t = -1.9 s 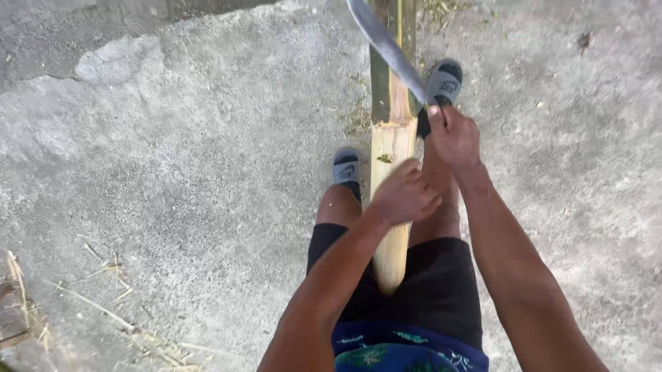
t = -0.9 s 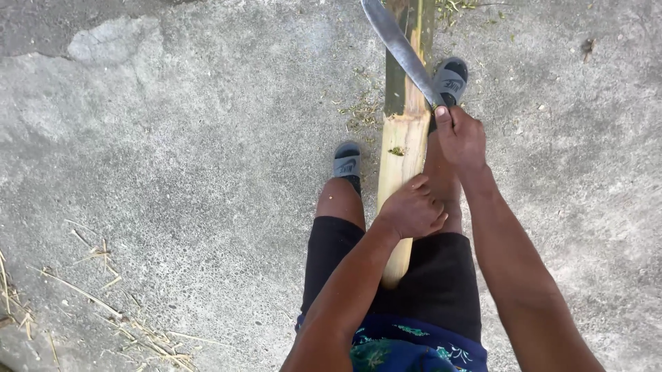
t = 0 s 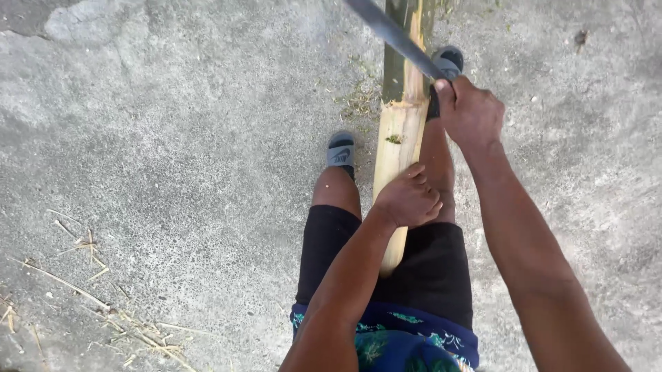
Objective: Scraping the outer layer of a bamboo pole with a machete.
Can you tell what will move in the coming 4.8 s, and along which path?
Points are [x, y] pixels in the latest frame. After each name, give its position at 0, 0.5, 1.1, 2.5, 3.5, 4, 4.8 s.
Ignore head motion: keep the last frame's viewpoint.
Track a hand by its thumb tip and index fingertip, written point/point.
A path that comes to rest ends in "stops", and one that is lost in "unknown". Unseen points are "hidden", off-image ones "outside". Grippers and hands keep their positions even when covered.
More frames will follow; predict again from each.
machete: [408, 49] [384, 71] [378, 79] [427, 52] [405, 44] [414, 41] [398, 40]
right hand: [433, 86]/[449, 102] [429, 95]/[445, 110] [422, 103]/[440, 118] [440, 88]/[450, 105] [435, 81]/[451, 95] [440, 73]/[454, 84] [436, 62]/[456, 73]

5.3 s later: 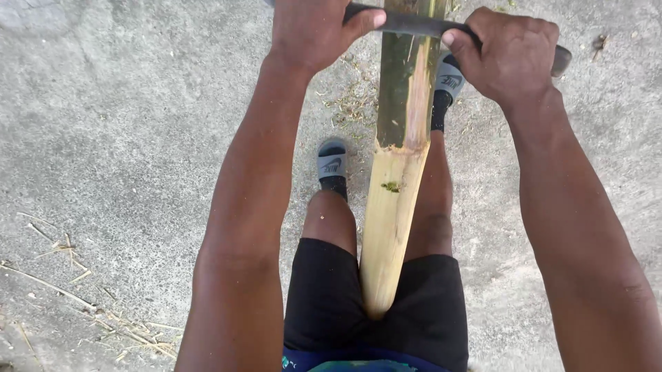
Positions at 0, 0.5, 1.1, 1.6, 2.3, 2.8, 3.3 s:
machete: [419, 26] [418, 34] [423, 144] [438, 33] [442, 51] [431, 137] [435, 75]
right hand: [455, 41]/[479, 49] [450, 48]/[481, 56] [482, 142]/[506, 144] [516, 52]/[531, 67] [513, 49]/[536, 78] [485, 134]/[510, 159] [510, 88]/[517, 111]

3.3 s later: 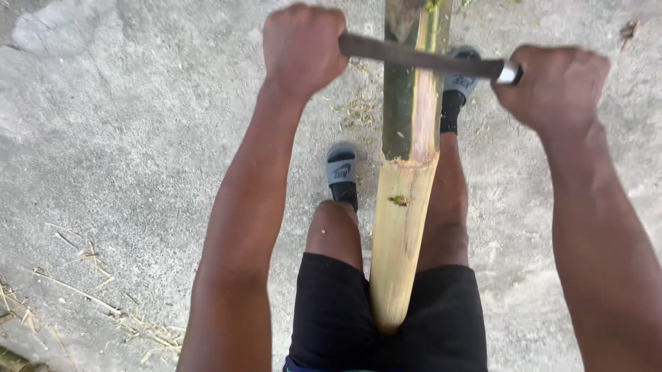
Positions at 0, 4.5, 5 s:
machete: [432, 62] [445, 36] [439, 77]
right hand: [520, 68]/[528, 94] [531, 26]/[543, 30] [503, 70]/[514, 85]

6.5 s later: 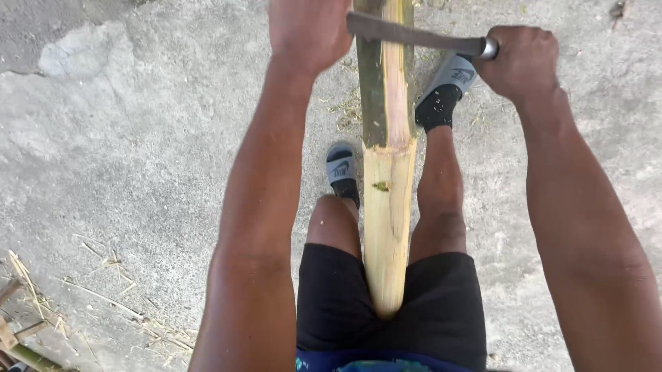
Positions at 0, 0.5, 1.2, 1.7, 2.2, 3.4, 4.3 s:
machete: [422, 38] [422, 206] [434, 144] [426, 247] [430, 186] [425, 168] [422, 162]
right hand: [480, 54]/[494, 60] [473, 195]/[486, 209] [495, 137]/[501, 144] [482, 241]/[489, 252] [491, 179]/[505, 191] [481, 139]/[506, 160] [491, 135]/[509, 159]

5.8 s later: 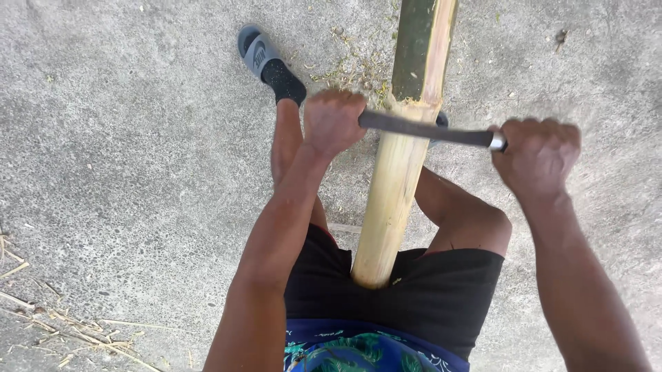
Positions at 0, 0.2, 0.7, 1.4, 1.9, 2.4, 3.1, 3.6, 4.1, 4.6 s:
machete: [437, 132] [428, 169] [430, 162] [442, 139] [447, 164] [445, 163] [456, 121] [458, 116] [424, 197] [441, 140]
left hand: [362, 109]/[353, 117] [354, 145]/[349, 147] [357, 139]/[351, 142] [365, 118]/[359, 119] [366, 142]/[360, 144] [363, 145]/[360, 143] [367, 98]/[364, 99] [377, 87]/[364, 98] [360, 171]/[354, 172] [367, 117]/[363, 118]
right hand: [494, 127]/[514, 150] [480, 161]/[497, 178] [483, 159]/[501, 175] [494, 137]/[515, 160] [512, 157]/[528, 184] [511, 159]/[526, 184] [530, 115]/[548, 150] [519, 111]/[539, 140] [476, 192]/[483, 202] [504, 145]/[511, 167]

